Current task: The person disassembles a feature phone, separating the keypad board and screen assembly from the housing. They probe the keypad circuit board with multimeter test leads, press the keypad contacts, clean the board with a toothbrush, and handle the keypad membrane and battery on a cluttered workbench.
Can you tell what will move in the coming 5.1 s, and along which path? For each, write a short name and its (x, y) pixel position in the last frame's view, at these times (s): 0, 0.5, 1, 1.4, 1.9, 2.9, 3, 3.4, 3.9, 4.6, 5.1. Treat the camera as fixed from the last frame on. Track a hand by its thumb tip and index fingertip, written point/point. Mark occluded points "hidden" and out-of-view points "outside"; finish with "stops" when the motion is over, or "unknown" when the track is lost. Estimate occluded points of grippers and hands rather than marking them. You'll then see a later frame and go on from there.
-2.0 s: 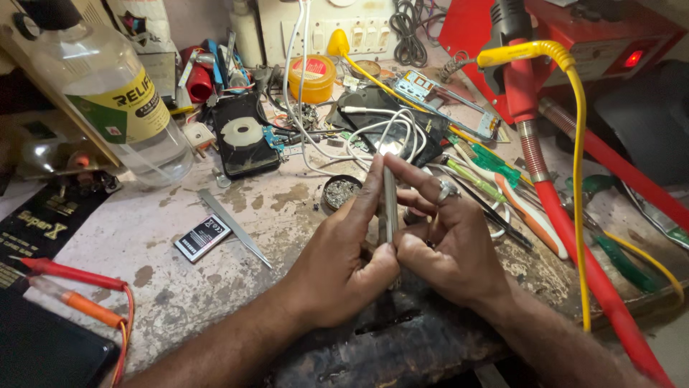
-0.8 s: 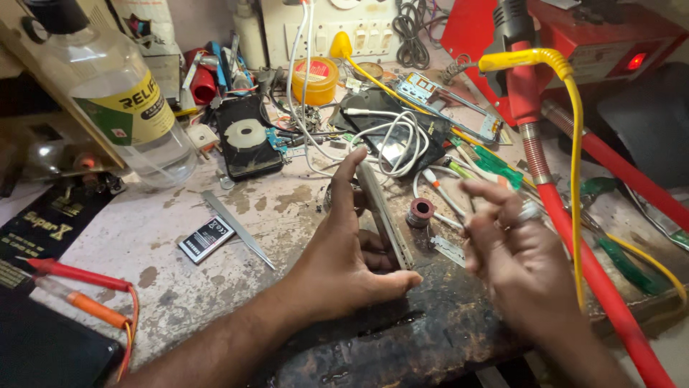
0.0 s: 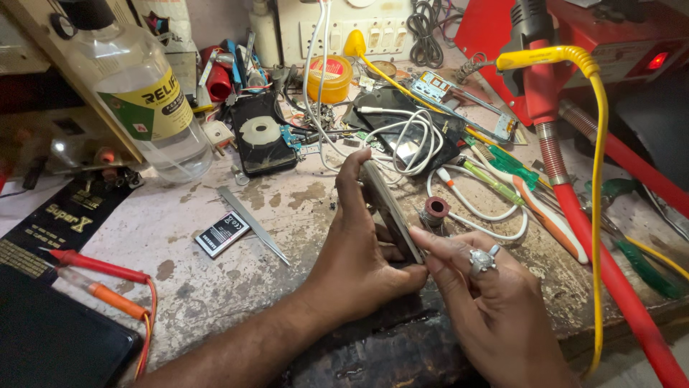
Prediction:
beige phone back housing: (388, 213) (387, 220) (387, 215) (389, 217) (388, 218) (397, 212) (397, 213) (398, 215) (407, 223) (399, 209) (408, 210)
beige phone front housing: (394, 211) (392, 217) (394, 212) (396, 214) (395, 216) (405, 209) (405, 211) (406, 213) (416, 218) (411, 207) (416, 210)
blue phone circuit board with screen: (391, 212) (390, 218) (391, 214) (393, 216) (392, 217) (402, 211) (401, 212) (402, 214) (413, 220) (408, 209) (414, 211)
left hand: (424, 266)/(366, 149) (430, 272)/(368, 158) (427, 269)/(364, 156) (425, 271)/(362, 157) (427, 268)/(363, 159) (437, 272)/(359, 145) (429, 274)/(362, 146) (421, 281)/(379, 147) (424, 291)/(391, 151) (422, 242)/(378, 143) (429, 247)/(413, 181)
right hand: (434, 261)/(419, 232) (423, 246)/(404, 215) (437, 270)/(417, 236) (435, 260)/(413, 229) (422, 238)/(402, 214) (454, 242)/(441, 215) (442, 270)/(426, 229) (426, 270)/(413, 233) (427, 269)/(416, 232) (432, 260)/(428, 221) (421, 184)/(408, 149)

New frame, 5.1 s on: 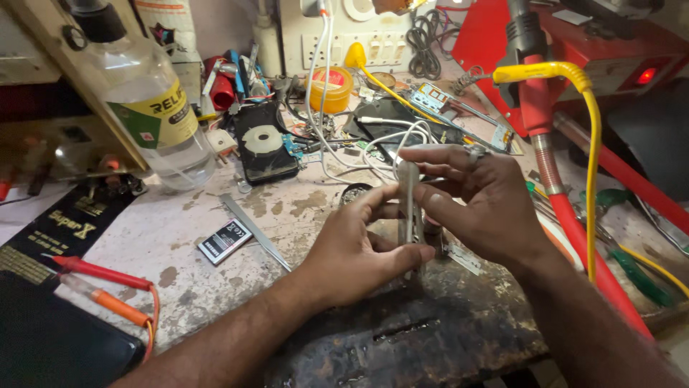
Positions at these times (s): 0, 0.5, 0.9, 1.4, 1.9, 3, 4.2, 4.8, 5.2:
beige phone back housing: (407, 218) (410, 219) (413, 225) (380, 208) (395, 202) (399, 210) (404, 214) (372, 175) (337, 209)
beige phone front housing: (416, 218) (422, 220) (418, 225) (392, 210) (402, 203) (412, 212) (422, 225) (441, 228) (428, 282)
blue phone circuit board with screen: (413, 219) (418, 220) (415, 225) (380, 210) (398, 203) (405, 212) (416, 225) (435, 225) (424, 277)
left hand: (428, 254)/(412, 189) (434, 259)/(427, 198) (416, 261)/(426, 203) (374, 193)/(383, 170) (408, 251)/(399, 174) (415, 265)/(396, 169) (412, 259)/(399, 175) (359, 169)/(369, 141) (316, 204)/(331, 194)
right hand: (420, 192)/(407, 158) (426, 188)/(416, 163) (430, 161)/(417, 162) (410, 207)/(398, 149) (395, 277)/(404, 137) (422, 212)/(401, 152) (419, 205)/(408, 159) (456, 200)/(447, 151) (452, 283)/(455, 232)

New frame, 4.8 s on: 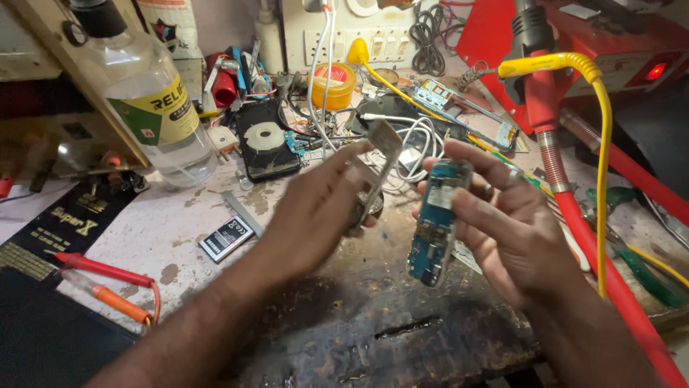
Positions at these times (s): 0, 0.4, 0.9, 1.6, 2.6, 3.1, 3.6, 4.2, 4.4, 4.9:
beige phone back housing: (374, 172) (339, 207) (328, 215) (309, 227) stops
beige phone front housing: (444, 226) (431, 281) (410, 289) (397, 253) (408, 271) (410, 274) (428, 275) (446, 271) (426, 256) (435, 262)
blue phone circuit board with screen: (438, 223) (426, 276) (409, 284) (397, 250) (408, 267) (410, 269) (428, 267) (446, 263) (426, 252) (435, 267)
black tweezers: (496, 198) (496, 198) (496, 198) (491, 191) (550, 275) (554, 308) (580, 312) (536, 311) (598, 274) (578, 228)
left hand: (361, 166)/(372, 138) (318, 201)/(333, 192) (373, 223)/(362, 211) (389, 299)/(397, 220) (398, 307)/(401, 242) (407, 302)/(397, 247) (427, 288)/(411, 257) (440, 293)/(428, 255) (413, 283)/(419, 222) (410, 286)/(417, 245)
right hand: (459, 198)/(450, 148) (455, 282)/(458, 230) (434, 315)/(420, 247) (491, 216)/(514, 193) (508, 283)/(514, 268) (506, 303)/(540, 291) (544, 309)/(587, 292) (561, 380)/(547, 346) (591, 262)/(556, 247) (515, 247)/(564, 207)

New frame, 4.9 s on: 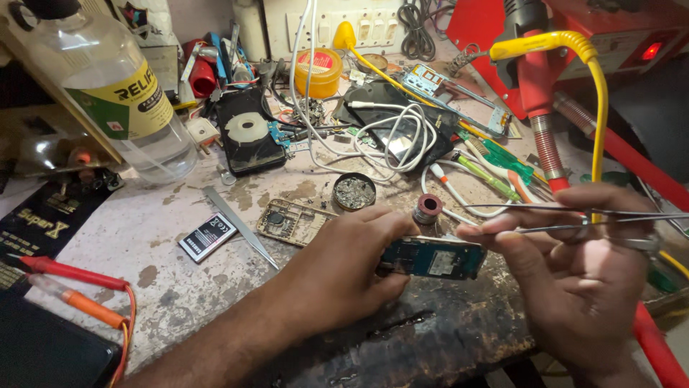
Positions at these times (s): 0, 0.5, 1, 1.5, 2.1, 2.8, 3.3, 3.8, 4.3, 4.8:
beige phone front housing: (428, 254) (425, 253) (422, 259) (418, 256) (411, 237) (394, 202) (388, 200) (393, 198) (386, 199) (383, 201)
blue phone circuit board with screen: (428, 259) (425, 259) (422, 264) (419, 254) (411, 233) (398, 197) (394, 197) (398, 196) (391, 197) (387, 197)
black tweezers: (576, 218) (554, 207) (527, 196) (507, 152) (458, 185) stops
left hand: (403, 279)/(410, 237) (401, 282)/(407, 242) (394, 279)/(396, 245) (394, 274)/(395, 224) (395, 268)/(390, 207) (393, 235)/(370, 135) (387, 237)/(373, 124) (399, 241)/(383, 132) (378, 233)/(377, 138) (383, 233)/(373, 141)
right hand: (509, 237)/(559, 194) (476, 240)/(515, 188) (463, 240)/(491, 188) (480, 195)/(502, 130) (448, 276)/(449, 211) (425, 254)/(431, 191) (410, 257)/(407, 185) (405, 255)/(406, 184) (411, 247)/(418, 180) (409, 248)/(419, 181)

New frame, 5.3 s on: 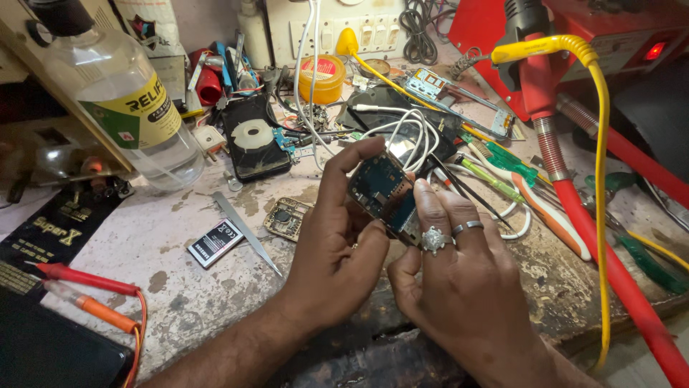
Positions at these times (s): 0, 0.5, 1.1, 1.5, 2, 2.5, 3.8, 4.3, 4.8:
beige phone front housing: (385, 200) (382, 200) (385, 206) (319, 187) (310, 210) (299, 204) stops
blue phone circuit board with screen: (390, 197) (386, 196) (402, 190) (413, 204) (410, 207) (406, 219) (393, 207) (396, 211) (397, 213)
white keypad membrane: hidden hidden (419, 218) (424, 231) (422, 237) (421, 249) (408, 237) stops
left hand: (375, 226)/(375, 142) (375, 222)/(371, 144) (393, 207)/(366, 135) (319, 171)/(316, 123) (318, 174)/(300, 125) (384, 204)/(396, 137) (388, 193)/(387, 136) (388, 193)/(392, 139) (394, 197)/(396, 140)
right hand: (416, 248)/(423, 183) (413, 247)/(421, 184) (445, 225)/(421, 199) (460, 228)/(426, 210) (456, 234)/(420, 210) (451, 239)/(416, 221) (426, 289)/(442, 282) (431, 287)/(453, 266) (431, 278)/(449, 257)

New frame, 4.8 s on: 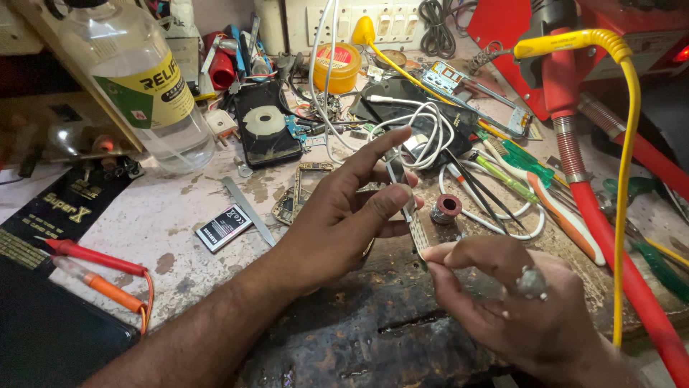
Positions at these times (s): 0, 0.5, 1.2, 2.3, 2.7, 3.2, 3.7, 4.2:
beige phone front housing: (309, 193) (309, 193) (309, 193) (297, 183) (294, 186) stops
blue phone circuit board with screen: (408, 207) (406, 215) (405, 213) (413, 254) (412, 254) (412, 254) (401, 259) (401, 259)
white keypad membrane: (419, 237) (452, 230) (478, 211) (494, 226) (494, 226) (492, 230) (482, 198) (471, 217)
left hand: (405, 191)/(409, 133) (383, 183)/(406, 135) (373, 174)/(401, 135) (372, 267)/(392, 192) (377, 216)/(383, 185) (399, 280)/(417, 194) (384, 282)/(411, 198) (399, 240)/(385, 130)
right hand: (437, 275)/(458, 254) (486, 245)/(490, 227) (499, 225)/(488, 201) (435, 301)/(479, 229) (523, 226)/(522, 212) (494, 249)/(496, 199) (504, 194)/(513, 167) (532, 283)/(524, 267)

